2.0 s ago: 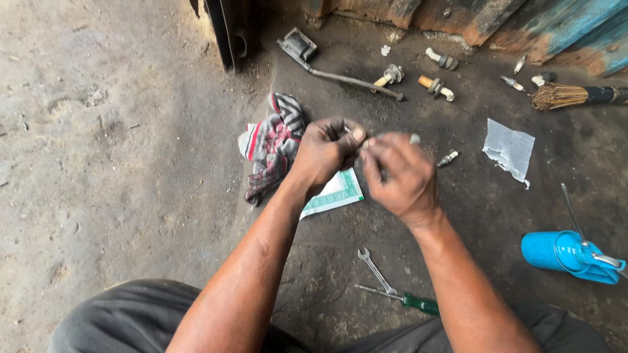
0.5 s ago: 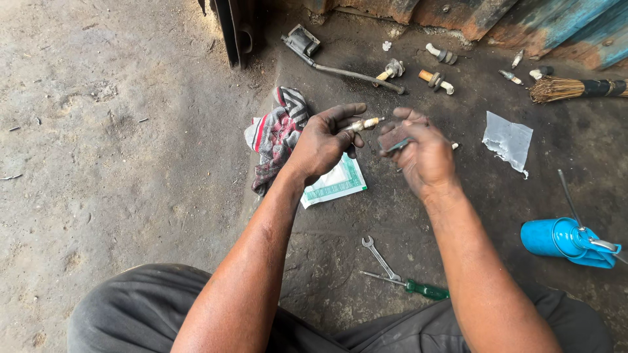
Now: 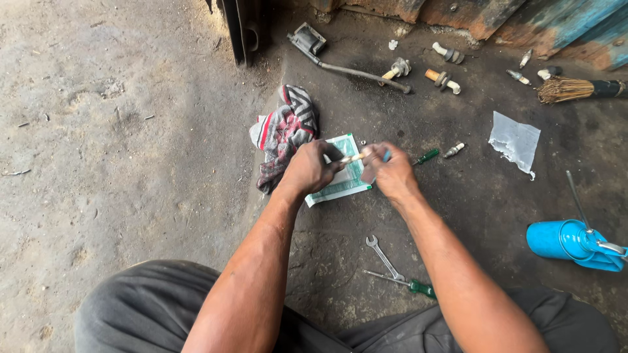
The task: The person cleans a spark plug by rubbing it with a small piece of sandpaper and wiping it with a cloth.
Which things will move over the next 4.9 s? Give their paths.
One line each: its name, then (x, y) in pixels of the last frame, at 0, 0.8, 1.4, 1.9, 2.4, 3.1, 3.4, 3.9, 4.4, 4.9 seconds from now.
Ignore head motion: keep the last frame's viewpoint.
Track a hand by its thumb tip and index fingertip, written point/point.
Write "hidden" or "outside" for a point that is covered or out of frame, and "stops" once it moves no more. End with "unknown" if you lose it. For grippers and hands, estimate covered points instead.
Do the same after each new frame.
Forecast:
white and metal spark plug: (351, 159) (332, 166) (334, 166) (329, 164) (330, 166) (336, 161) (333, 162) (329, 166) (337, 162) (330, 163)
small piece of sandpaper: (373, 168) (345, 159) (344, 176) (342, 159) (344, 159) (352, 178) (348, 157) (337, 154) (364, 167) (336, 150)
left hand: (340, 164)/(336, 158) (327, 173)/(322, 163) (326, 169)/(321, 165) (327, 168)/(322, 163) stops
right hand: (366, 154)/(365, 154) (339, 159)/(344, 163) (336, 172)/(345, 174) (334, 155)/(345, 164) (336, 155)/(346, 165) (348, 171)/(355, 176) (341, 152)/(350, 159) (333, 150)/(342, 150) (355, 162)/(359, 167) (333, 143)/(341, 144)

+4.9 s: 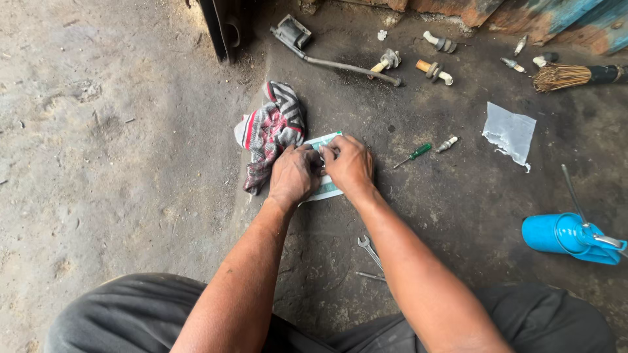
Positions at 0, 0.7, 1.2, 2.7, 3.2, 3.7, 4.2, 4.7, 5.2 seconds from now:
small piece of sandpaper: (328, 153) (339, 162) (333, 161) (332, 166) (333, 161) (346, 167) (337, 162) (339, 179) (335, 159)
right hand: (324, 146)/(332, 146) (329, 158)/(336, 157) (328, 162)/(340, 166) (328, 163)/(336, 168) (327, 155)/(336, 158) (338, 160)/(346, 163) (328, 157)/(338, 160) (333, 171)/(341, 174) (327, 151)/(336, 153)

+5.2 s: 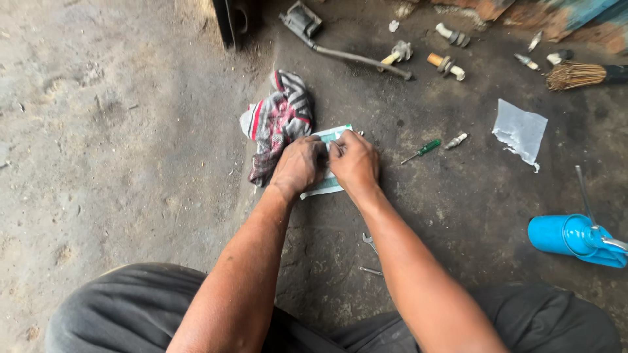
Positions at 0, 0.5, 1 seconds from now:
small piece of sandpaper: (338, 149) (336, 135) (340, 152)

